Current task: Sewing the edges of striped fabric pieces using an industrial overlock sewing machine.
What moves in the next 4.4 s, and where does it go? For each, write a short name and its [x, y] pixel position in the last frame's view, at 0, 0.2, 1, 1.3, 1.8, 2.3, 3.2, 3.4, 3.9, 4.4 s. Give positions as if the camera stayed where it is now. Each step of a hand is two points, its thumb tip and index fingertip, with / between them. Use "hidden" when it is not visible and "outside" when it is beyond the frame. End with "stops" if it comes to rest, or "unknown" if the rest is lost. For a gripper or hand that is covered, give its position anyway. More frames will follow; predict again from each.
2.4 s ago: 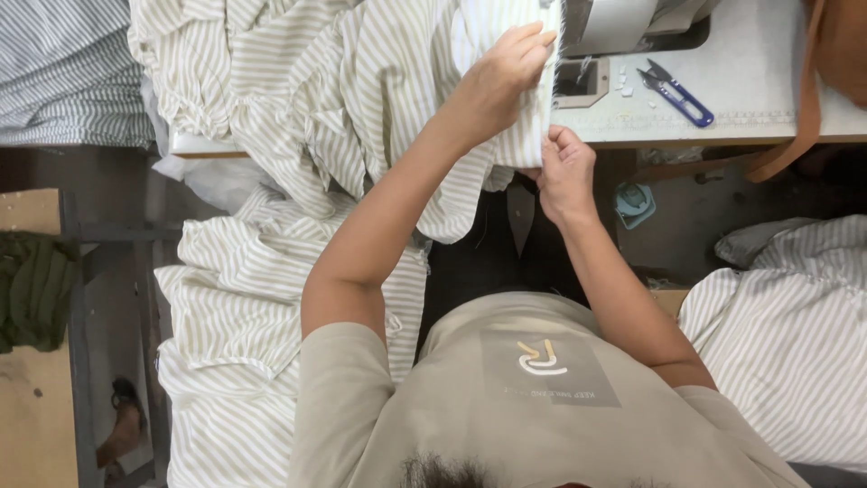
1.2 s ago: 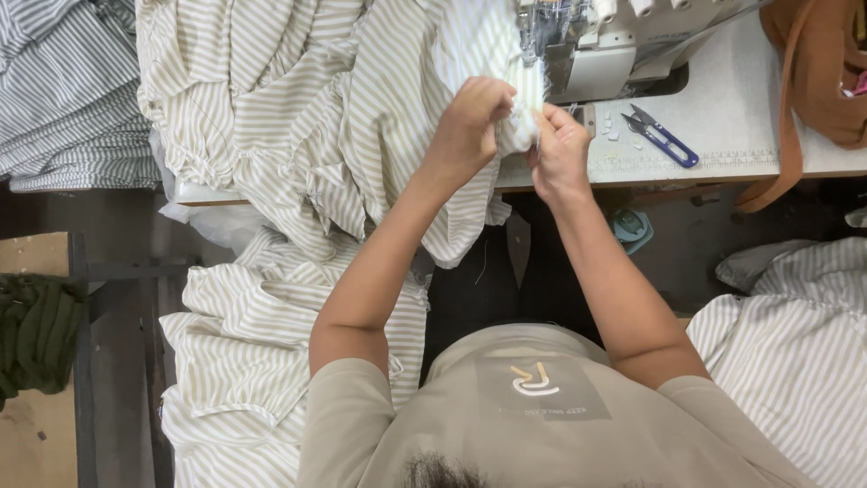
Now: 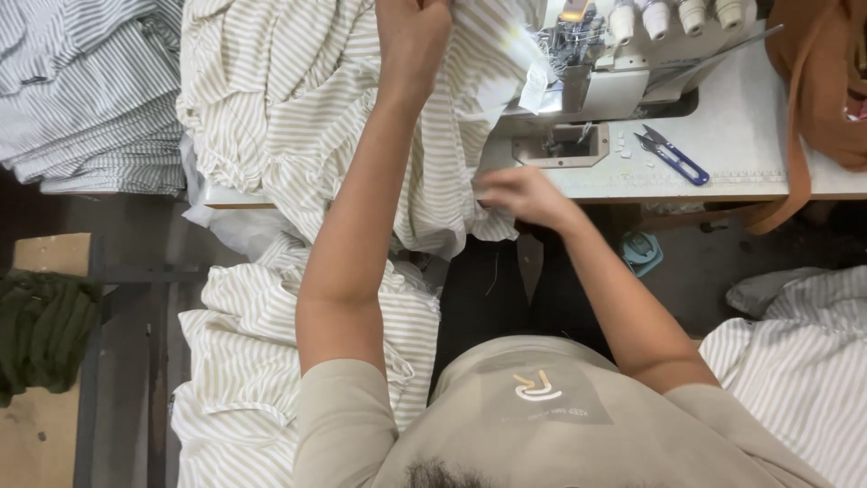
blue thread snips: [673, 156] [673, 156] [673, 156] [673, 156] [673, 156] [673, 156] [673, 156] [668, 142] [668, 154] [623, 132]
left hand: outside/[456, 7] [512, 46]/[524, 42] [503, 142]/[529, 113] [508, 117]/[528, 106] [530, 159]/[543, 162] [540, 159]/[544, 176] [523, 115]/[555, 83] [525, 110]/[553, 82] [523, 69]/[529, 52] [482, 60]/[495, 59]
right hand: [486, 183]/[479, 172] [577, 105]/[564, 97] [537, 162]/[526, 152] [537, 146]/[525, 140] [542, 133]/[543, 130] [549, 133]/[542, 124] [622, 124]/[614, 113] [662, 134]/[658, 128] [672, 159]/[675, 162] [611, 139]/[621, 119]

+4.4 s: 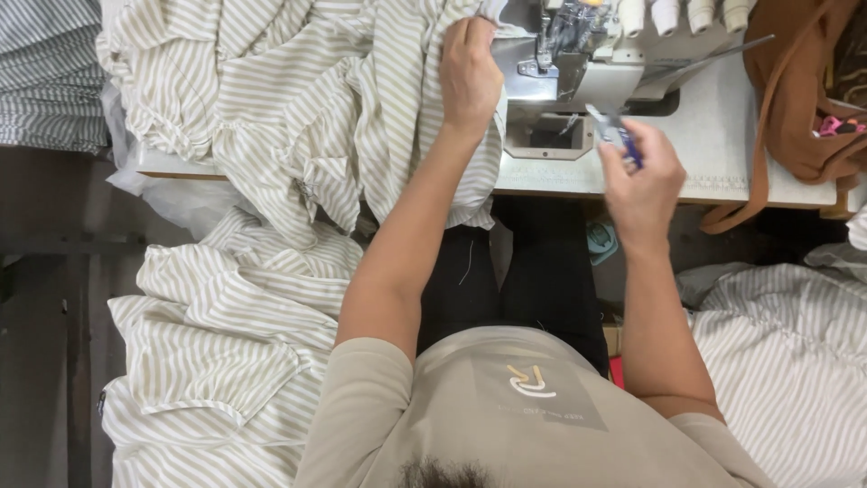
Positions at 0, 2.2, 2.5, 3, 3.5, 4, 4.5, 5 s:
beige and white striped garment: [406, 115] [340, 278] [347, 255] [347, 246] [349, 257] [354, 256] [388, 299] [384, 317]
blue thread snips: [618, 137] [648, 164] stops
left hand: [475, 41]/[489, 43] [66, 316]/[34, 320] [204, 212]/[186, 198] [366, 124]/[354, 120] [311, 106]/[329, 111] [337, 85]/[343, 87] [508, 221]/[523, 226] [509, 242]/[522, 251]
right hand: [605, 142]/[618, 123] [507, 141]/[514, 97] [471, 175]/[484, 158] [490, 164]/[507, 157] [492, 164]/[507, 157] [504, 179]/[513, 185] [615, 281]/[617, 284] [524, 228]/[529, 217]

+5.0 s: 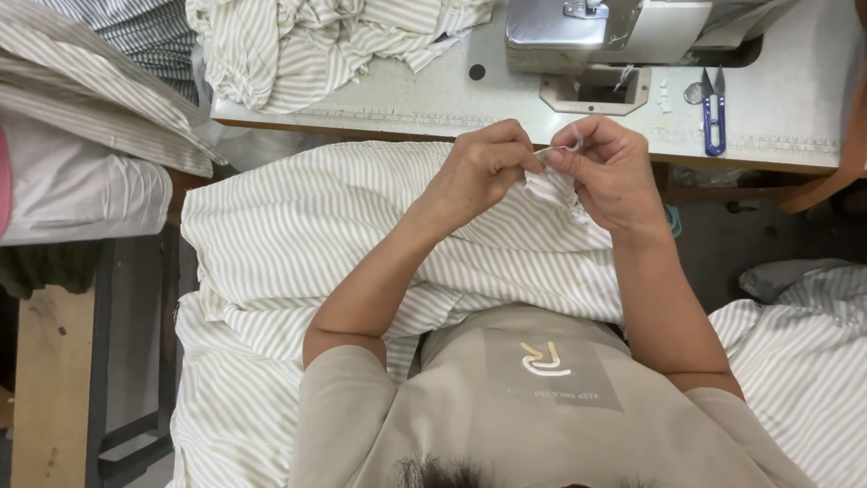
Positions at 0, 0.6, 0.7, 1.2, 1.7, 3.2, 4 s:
left hand: [531, 164]/[542, 172] [559, 135]/[560, 129] [557, 135]/[557, 128] [550, 138]/[553, 132] [545, 141]/[551, 135] [539, 157]/[538, 153] [537, 141]/[528, 118]
right hand: [546, 149]/[554, 139] [569, 121]/[580, 117] [566, 123]/[577, 118] [559, 133]/[565, 117] [547, 139]/[553, 129] [551, 145]/[550, 150] [575, 118]/[574, 120]

